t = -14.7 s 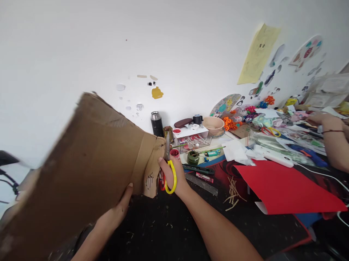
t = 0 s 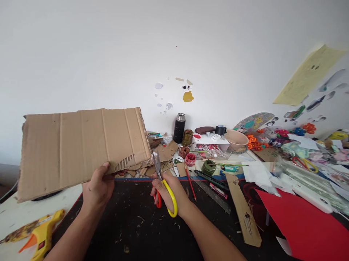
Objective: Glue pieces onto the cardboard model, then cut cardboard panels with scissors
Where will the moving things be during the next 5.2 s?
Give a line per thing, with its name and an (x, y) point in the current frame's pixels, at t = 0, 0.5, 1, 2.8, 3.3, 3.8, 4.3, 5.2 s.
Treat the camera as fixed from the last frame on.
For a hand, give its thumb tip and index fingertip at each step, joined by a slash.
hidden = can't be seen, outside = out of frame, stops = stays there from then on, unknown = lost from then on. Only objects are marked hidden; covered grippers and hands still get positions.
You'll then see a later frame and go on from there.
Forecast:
large brown cardboard sheet: hidden hidden (98, 151) (77, 157) (88, 157) (90, 158) stops
right hand: (151, 178)/(149, 180) (149, 180)/(149, 183) (153, 175)/(154, 183) (146, 185)/(148, 186) (145, 186)/(148, 187) (147, 183)/(150, 187) (147, 182)/(153, 189) (152, 181)/(155, 189)

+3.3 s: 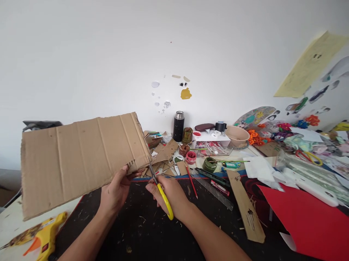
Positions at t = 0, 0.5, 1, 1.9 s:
right hand: (145, 186)/(149, 187) (147, 183)/(151, 186) (147, 182)/(153, 188) (153, 181)/(156, 189)

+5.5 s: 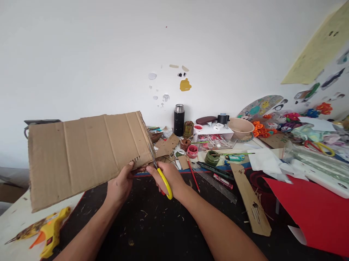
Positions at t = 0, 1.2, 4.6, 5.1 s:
left hand: (135, 161)/(139, 164) (133, 162)/(139, 165) (131, 167)/(132, 170) unknown
right hand: (144, 168)/(150, 175) (145, 172)/(150, 176) (139, 179)/(150, 175) (141, 175)/(151, 177)

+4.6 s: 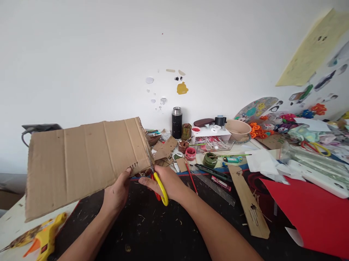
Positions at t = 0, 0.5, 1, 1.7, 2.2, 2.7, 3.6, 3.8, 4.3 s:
large brown cardboard sheet: (90, 162) (89, 163) (87, 165) (90, 165) (91, 165) (87, 165) (78, 166) stops
right hand: (136, 182)/(147, 178) (138, 178)/(148, 180) (143, 175)/(151, 177) (149, 172)/(150, 179) (149, 173)/(150, 179) (148, 174)/(149, 180) (134, 186)/(142, 182) (133, 189)/(141, 181) (131, 199)/(138, 180)

